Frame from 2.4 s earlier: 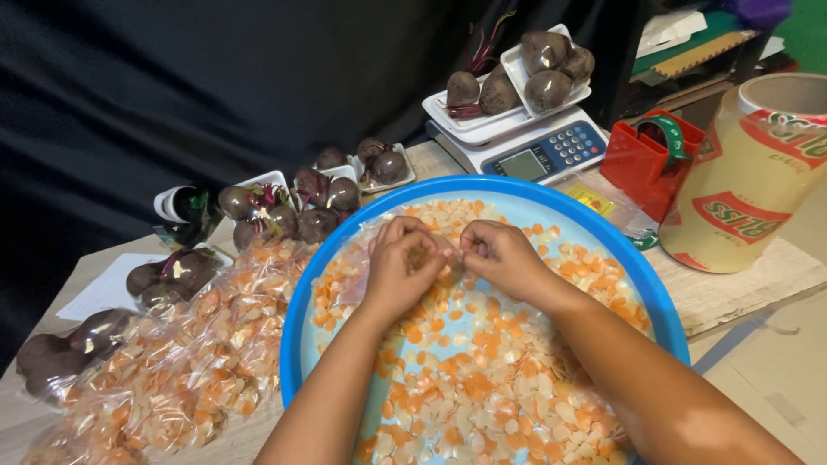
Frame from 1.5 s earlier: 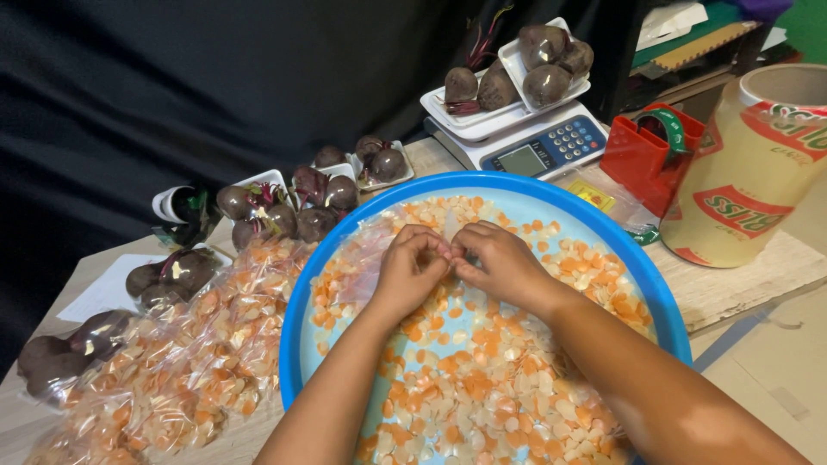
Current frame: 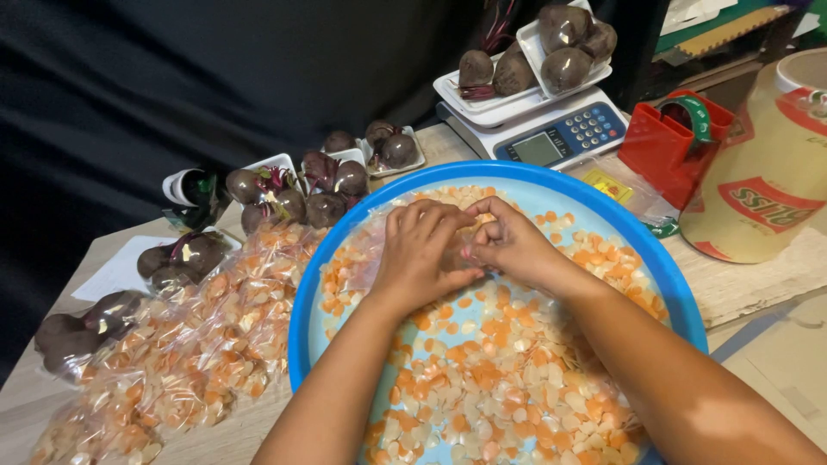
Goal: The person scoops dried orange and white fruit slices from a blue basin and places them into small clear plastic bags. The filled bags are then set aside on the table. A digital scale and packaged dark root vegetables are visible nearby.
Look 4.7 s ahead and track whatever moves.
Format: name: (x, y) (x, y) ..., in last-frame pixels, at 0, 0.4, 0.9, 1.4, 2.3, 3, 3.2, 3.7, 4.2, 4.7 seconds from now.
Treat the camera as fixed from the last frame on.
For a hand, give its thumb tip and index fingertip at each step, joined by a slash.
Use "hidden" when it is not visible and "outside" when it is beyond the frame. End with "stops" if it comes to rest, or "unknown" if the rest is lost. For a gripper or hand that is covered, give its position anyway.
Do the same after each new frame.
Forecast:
small clear plastic bag: (464, 248) (461, 244) (463, 243) (421, 228) (432, 230) (442, 237) (440, 231) (484, 272) (484, 270) (485, 264)
handful of orange and white slices: hidden hidden hidden hidden hidden (487, 298) (496, 252) (527, 238) (528, 226) (520, 231)
left hand: (480, 275)/(473, 224) (479, 266)/(466, 215) (478, 262)/(465, 216) (453, 238)/(432, 203) (459, 238)/(440, 213) (465, 250)/(451, 221) (466, 241)/(449, 216) (504, 295)/(490, 261) (507, 289)/(493, 264) (505, 285)/(488, 258)
right hand: (472, 257)/(462, 218) (472, 248)/(464, 214) (473, 245)/(468, 214) (511, 181)/(486, 217) (503, 392)/(452, 326) (468, 298)/(458, 289) (490, 205)/(488, 221) (522, 203)/(521, 197) (527, 196)/(521, 194) (528, 184)/(516, 205)

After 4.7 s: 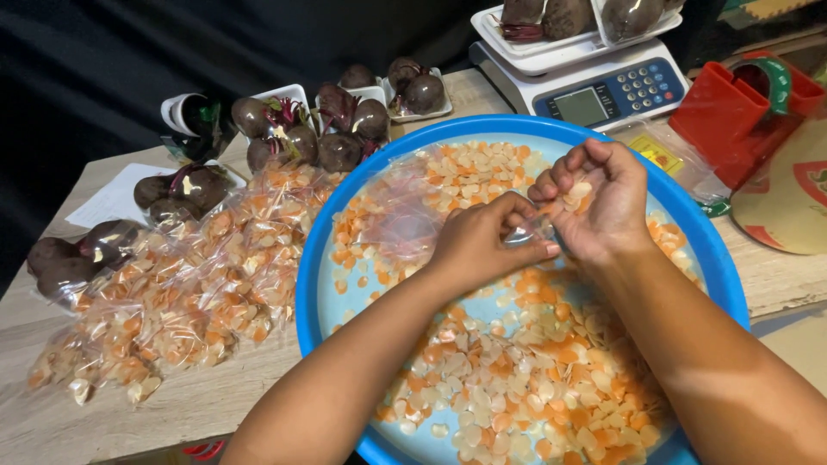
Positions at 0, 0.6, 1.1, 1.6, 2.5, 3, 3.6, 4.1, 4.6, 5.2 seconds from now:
small clear plastic bag: (530, 230) (527, 228) (498, 203) (443, 174) (510, 214) (514, 225) (518, 228) (454, 184) (442, 187) (441, 191)
left hand: (552, 256)/(532, 224) (551, 252)/(530, 225) (514, 215)/(501, 189) (451, 149)/(448, 134) (530, 236)/(518, 195) (541, 245)/(525, 212) (538, 248)/(522, 210) (473, 195)/(461, 170) (460, 196)/(450, 171) (460, 197)/(452, 173)
right hand: (591, 143)/(574, 167) (586, 142)/(561, 163) (564, 141)/(554, 151) (456, 303)/(453, 239) (586, 146)/(564, 149) (588, 136)/(562, 151) (580, 141)/(547, 159) (543, 206)/(540, 205) (526, 224)/(525, 223) (493, 340)/(473, 276)

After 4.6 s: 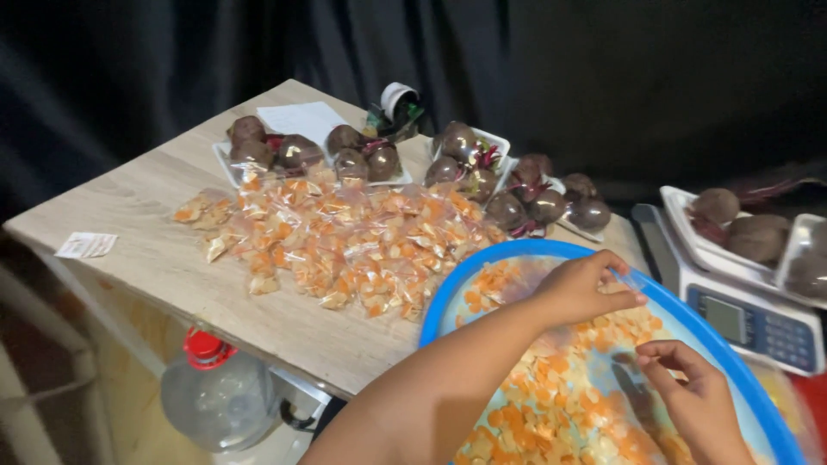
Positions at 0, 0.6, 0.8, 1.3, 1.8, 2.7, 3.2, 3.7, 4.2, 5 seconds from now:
right hand: (642, 358)/(639, 356) (558, 432)/(562, 367) (561, 429)/(563, 368) (568, 412)/(570, 367) stops

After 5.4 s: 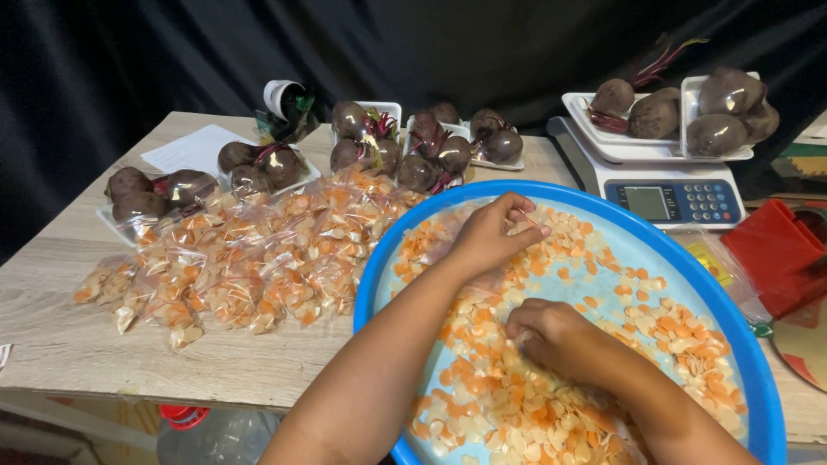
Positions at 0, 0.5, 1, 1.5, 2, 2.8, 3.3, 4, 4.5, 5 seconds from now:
small clear plastic bag: (525, 222) (561, 256) (587, 292) (578, 289) (583, 290) (584, 289) (582, 289) (572, 292) stops
handful of orange and white slices: (527, 344) (612, 267) (631, 269) (629, 268) (629, 271) (621, 270) (627, 270) (615, 276) (613, 277) (609, 280)
left hand: (547, 231)/(531, 216) (573, 272)/(569, 243) (605, 315)/(598, 283) (591, 313)/(588, 283) (596, 310)/(589, 279) (597, 310)/(589, 283) (601, 312)/(588, 284) (589, 315)/(582, 285) stops
right hand: (529, 338)/(516, 344) (632, 237)/(615, 238) (656, 240)/(639, 238) (658, 236)/(638, 243) (661, 234)/(634, 240) (654, 235)/(625, 238) (650, 236)/(634, 246) (640, 242)/(629, 250) stops

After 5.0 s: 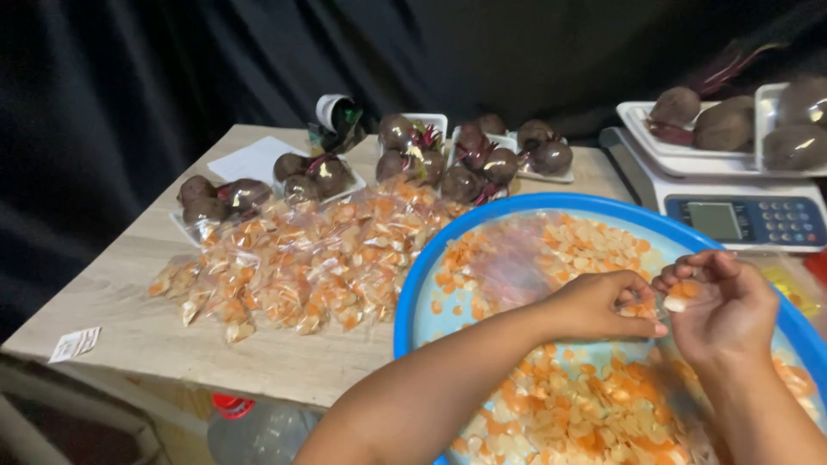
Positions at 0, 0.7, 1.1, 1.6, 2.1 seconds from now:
small clear plastic bag: (640, 307) (641, 308) (645, 307) (596, 257) (610, 287)
left hand: (662, 333)/(650, 303) (662, 333)/(651, 304) (664, 333)/(649, 302) (619, 255)/(615, 249) (629, 271)/(638, 288)
right hand: (721, 259)/(700, 267) (719, 260)/(696, 267) (725, 260)/(703, 267) (633, 290)/(624, 301) (643, 278)/(627, 272)

